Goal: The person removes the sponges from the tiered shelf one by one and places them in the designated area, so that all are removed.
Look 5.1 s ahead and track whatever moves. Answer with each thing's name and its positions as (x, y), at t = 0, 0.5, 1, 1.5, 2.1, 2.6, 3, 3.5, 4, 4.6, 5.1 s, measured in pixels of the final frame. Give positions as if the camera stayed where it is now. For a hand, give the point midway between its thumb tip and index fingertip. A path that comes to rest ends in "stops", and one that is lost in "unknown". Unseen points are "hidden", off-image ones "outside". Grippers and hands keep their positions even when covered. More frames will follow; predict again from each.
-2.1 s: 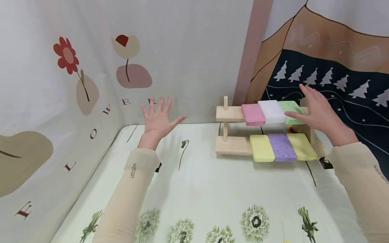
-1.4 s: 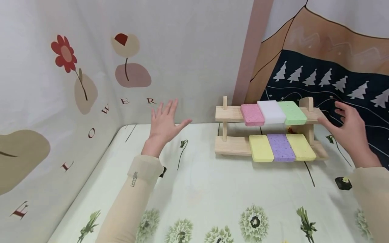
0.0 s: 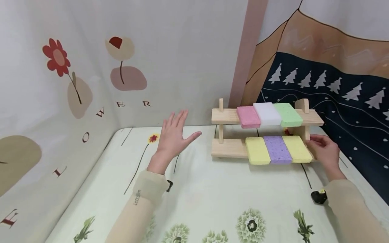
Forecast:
left hand: (188, 121) (202, 123) (213, 122) (222, 123) (229, 124) (233, 121) (236, 120) (238, 120) (238, 120) (236, 120) (232, 120)

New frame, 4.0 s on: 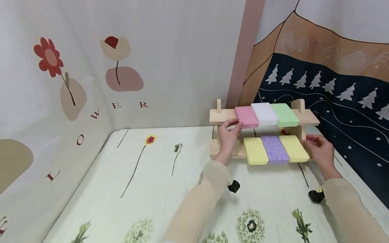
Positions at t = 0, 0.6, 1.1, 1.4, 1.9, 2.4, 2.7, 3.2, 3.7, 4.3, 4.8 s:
pink sponge: (247, 117) (246, 116) (242, 116) (239, 116) (234, 115) (229, 114) (224, 113) (213, 113) (204, 115) (197, 121) (191, 125)
left hand: (236, 120) (234, 120) (230, 120) (227, 120) (222, 119) (216, 119) (211, 118) (201, 118) (191, 120) (185, 126) (179, 129)

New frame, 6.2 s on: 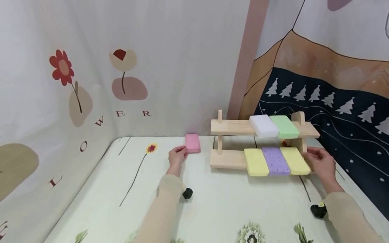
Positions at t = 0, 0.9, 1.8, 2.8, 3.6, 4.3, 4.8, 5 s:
left hand: (181, 147) (180, 148) (177, 140) (195, 129) (220, 127) (240, 129) (250, 131) (252, 130)

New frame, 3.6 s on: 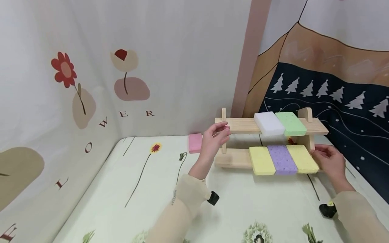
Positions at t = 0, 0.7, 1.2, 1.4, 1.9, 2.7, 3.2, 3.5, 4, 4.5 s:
white sponge: (269, 124) (269, 124) (269, 124) (269, 124) (269, 124) (271, 125) (270, 121) (269, 121) (263, 122) (259, 127)
left hand: (223, 126) (244, 128) (255, 129) (257, 128) (260, 125) (262, 126) (260, 124) (258, 123) (252, 126) (246, 130)

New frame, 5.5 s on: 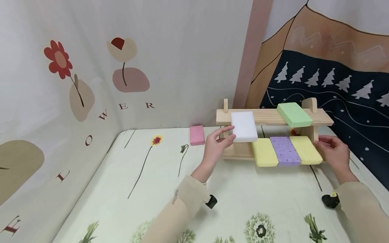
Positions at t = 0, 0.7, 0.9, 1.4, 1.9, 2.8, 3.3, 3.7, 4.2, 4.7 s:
white sponge: (244, 126) (232, 126) (228, 125) (216, 121) (203, 120) (183, 121) (180, 125) (181, 130) (182, 133) (182, 135)
left hand: (230, 131) (217, 131) (213, 131) (201, 129) (189, 129) (170, 128) (166, 131) (166, 133) (167, 137) (168, 138)

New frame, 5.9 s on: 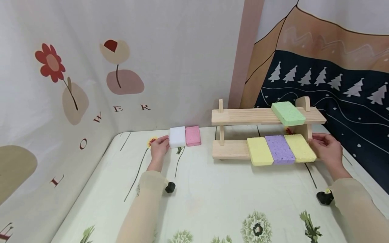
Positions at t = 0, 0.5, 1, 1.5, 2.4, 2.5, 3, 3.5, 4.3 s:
left hand: (162, 138) (163, 136) (168, 130) (180, 125) (216, 120) (221, 119) (250, 117) (274, 118) (286, 121)

